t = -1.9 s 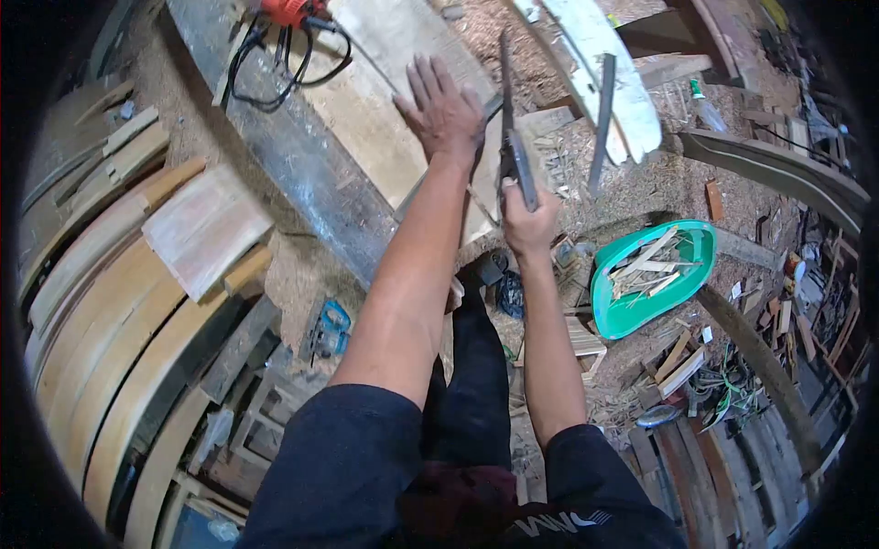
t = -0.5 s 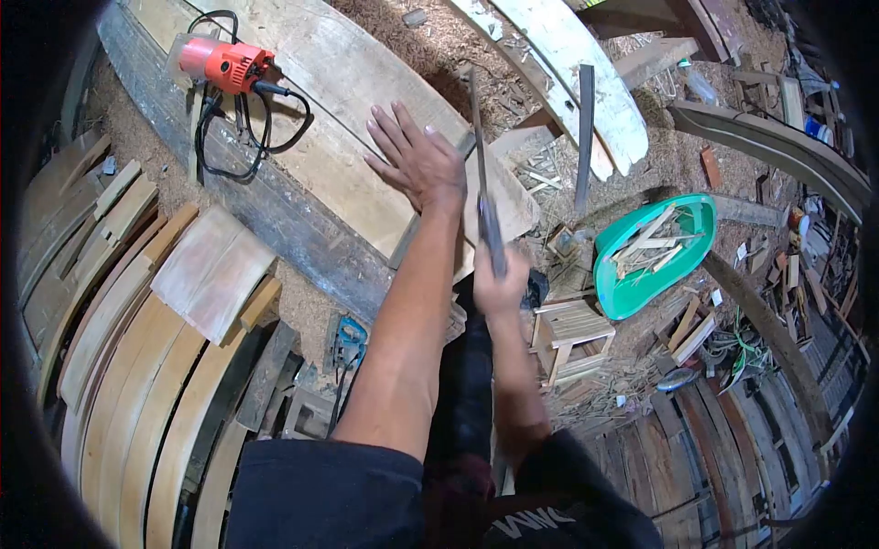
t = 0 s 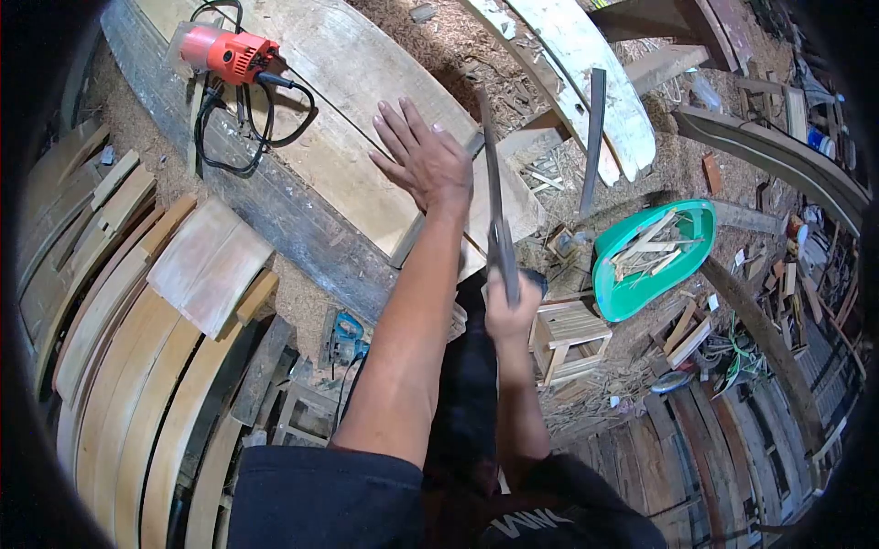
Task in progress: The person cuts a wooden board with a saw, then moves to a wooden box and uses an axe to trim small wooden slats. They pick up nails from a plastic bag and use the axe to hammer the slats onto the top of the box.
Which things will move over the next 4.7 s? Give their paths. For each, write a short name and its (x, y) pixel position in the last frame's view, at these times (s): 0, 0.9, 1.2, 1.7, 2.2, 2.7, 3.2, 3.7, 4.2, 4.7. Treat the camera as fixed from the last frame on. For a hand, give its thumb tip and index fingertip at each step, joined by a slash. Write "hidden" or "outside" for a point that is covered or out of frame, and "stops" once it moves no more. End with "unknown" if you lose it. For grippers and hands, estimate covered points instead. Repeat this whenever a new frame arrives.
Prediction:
hand saw: (496, 209) (497, 184) (490, 152) (495, 222) (517, 220) (555, 230) (559, 304) (538, 286) (528, 264) (529, 266)
thin grey wooden slat: hidden (439, 194) (438, 194) (436, 195) (437, 198) (441, 187) (475, 239) (467, 195) (462, 185) (460, 181)
right hand: (494, 271)/(492, 280) (497, 247)/(501, 265) (493, 239)/(493, 248) (493, 264)/(494, 274) (515, 282)/(512, 293) (544, 283)/(541, 295) (545, 348)/(542, 358) (525, 329)/(526, 338) (526, 312)/(530, 321) (528, 315)/(530, 325)

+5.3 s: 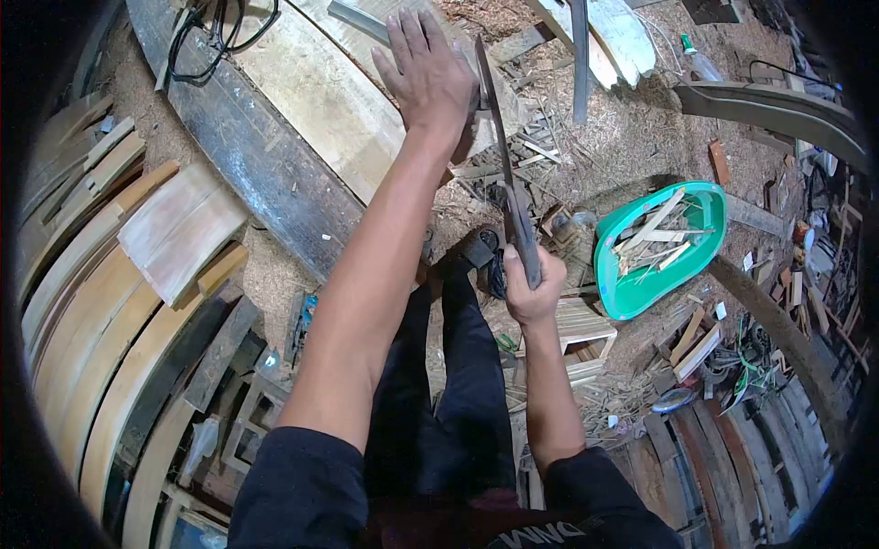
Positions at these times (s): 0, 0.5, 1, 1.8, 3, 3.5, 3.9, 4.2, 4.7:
hand saw: (507, 176) (511, 175) (505, 158) (489, 151) (496, 185) (497, 148) (497, 165) (499, 138) (498, 207)
thin grey wooden slat: (412, 49) (411, 49) (411, 49) (433, 32) (434, 36) (441, 40) stops
right hand: (509, 251)/(515, 273) (511, 243)/(514, 262) (508, 232)/(507, 247) (471, 229)/(470, 247) (486, 234)/(486, 256) (488, 217)/(489, 238) (486, 241)/(486, 260) (488, 225)/(489, 246) (487, 259)/(487, 279)

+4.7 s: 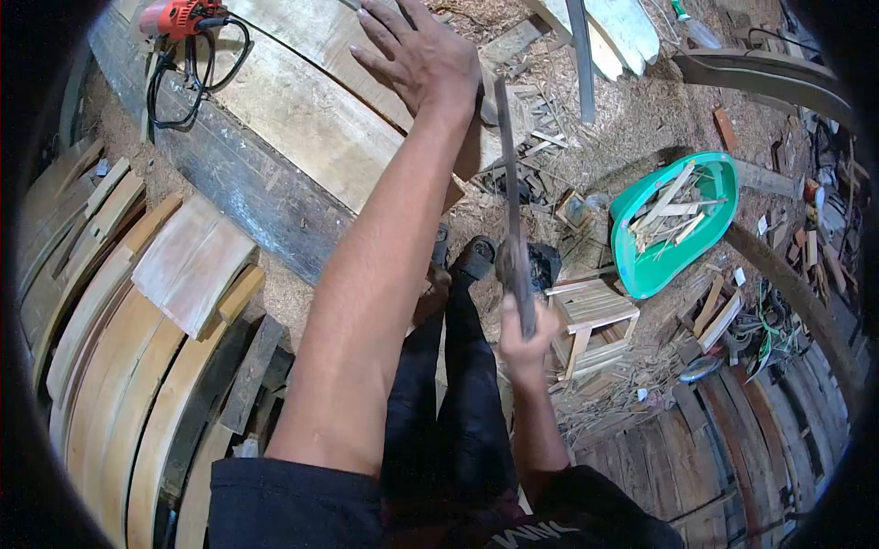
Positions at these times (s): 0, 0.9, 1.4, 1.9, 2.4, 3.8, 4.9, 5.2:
hand saw: (514, 222) (511, 183) (511, 179) (507, 155) (530, 156) (522, 135) (515, 167) (520, 186)
thin grey wooden slat: (429, 52) (429, 53) (427, 48) (427, 53) (441, 34) (439, 36) (435, 40) (432, 37)
right hand: (507, 277)/(510, 296) (507, 265)/(508, 278) (508, 245)/(511, 264) (502, 232)/(505, 251) (525, 229)/(531, 250) (520, 209)/(522, 227) (512, 256)/(510, 270) (520, 263)/(525, 283)

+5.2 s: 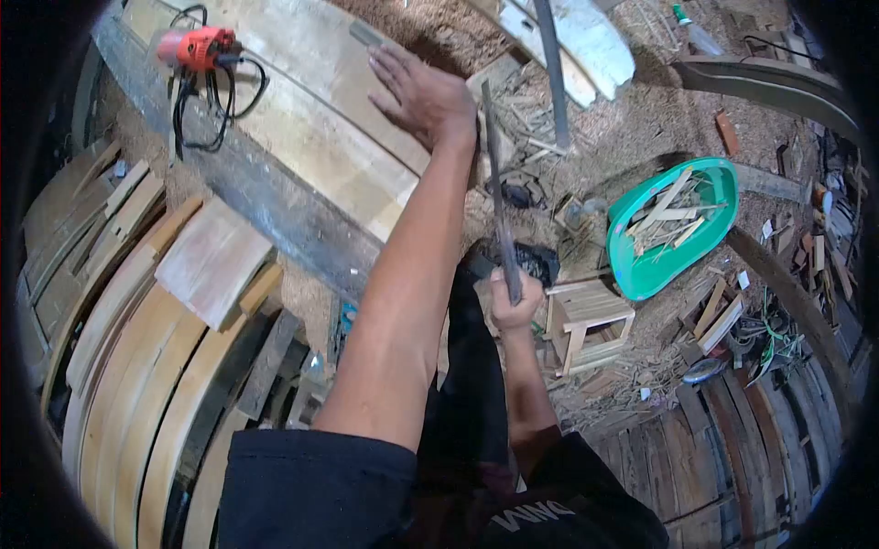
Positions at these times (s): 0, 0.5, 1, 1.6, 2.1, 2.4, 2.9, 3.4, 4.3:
hand saw: (499, 206) (499, 232) (496, 173) (501, 190) (498, 181) (500, 168) (512, 224) (496, 234) (504, 202)
left hand: (428, 67)/(383, 47) (431, 68)/(386, 44) (434, 64)/(396, 35) (438, 61)/(399, 31) (436, 65)/(407, 33) (436, 65)/(405, 36) (434, 64)/(402, 33) (430, 59)/(396, 31) (418, 50)/(368, 39)
right hand: (496, 271)/(501, 288) (490, 281)/(491, 292) (492, 245)/(495, 264) (498, 255)/(498, 265) (497, 255)/(497, 267) (498, 243)/(501, 258) (510, 277)/(513, 291) (507, 284)/(510, 299) (509, 266)/(512, 288)

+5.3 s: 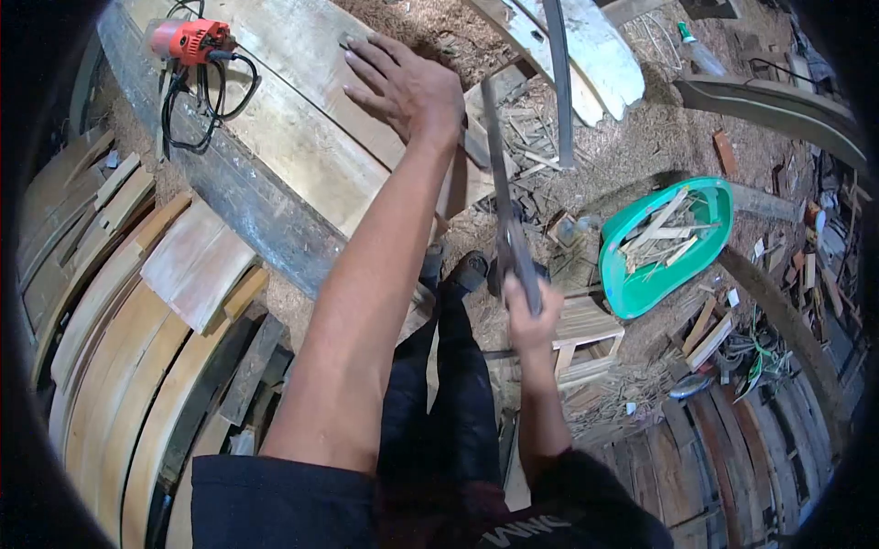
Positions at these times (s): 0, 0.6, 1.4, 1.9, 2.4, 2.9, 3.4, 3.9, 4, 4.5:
hand saw: (504, 206) (503, 249) (500, 176) (503, 242) (507, 188) (509, 242) (500, 179) (509, 217) (506, 174) (510, 233)
right hand: (505, 271)/(506, 286) (499, 299)/(500, 312) (496, 264)/(500, 282) (497, 289)/(499, 301) (510, 272)/(515, 290) (504, 300)/(507, 319) (498, 261)/(499, 278) (508, 278)/(510, 299) (508, 256)/(510, 278) (511, 290)/(507, 307)

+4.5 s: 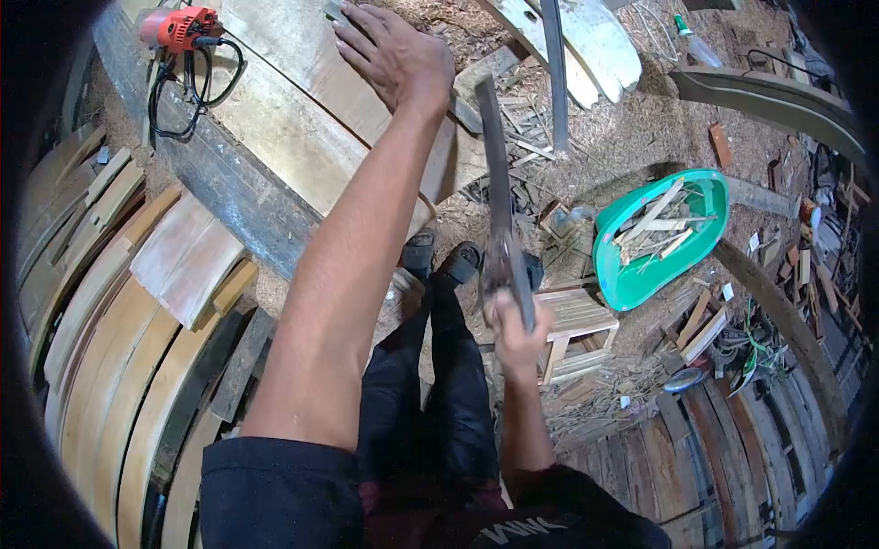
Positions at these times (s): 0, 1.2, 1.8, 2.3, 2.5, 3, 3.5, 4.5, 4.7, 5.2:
hand saw: (501, 217) (482, 241) (482, 225) (483, 198) (529, 220) (533, 257) (496, 230) (495, 252) (543, 264) (654, 438)
thin grey wooden slat: (408, 63) (408, 80) (406, 80) (407, 82) (405, 74) (419, 83) (421, 78) (428, 79) (431, 99) (403, 432)
left hand: (412, 30)/(363, 3) (402, 38)/(353, 21) (409, 43)/(353, 18) (409, 44)/(355, 16) (407, 36)/(353, 15) (465, 138)/(485, 114) (461, 89)/(437, 46) (468, 96)/(449, 49) (463, 156)/(469, 118) (475, 437)/(489, 435)
right hand: (503, 277)/(499, 296) (473, 297)/(473, 308) (468, 291)/(471, 307) (476, 276)/(474, 287) (499, 284)/(497, 299) (503, 309)/(500, 325) (486, 287)/(484, 303) (479, 310)/(481, 327) (511, 323)/(510, 339) (561, 478)/(565, 449)

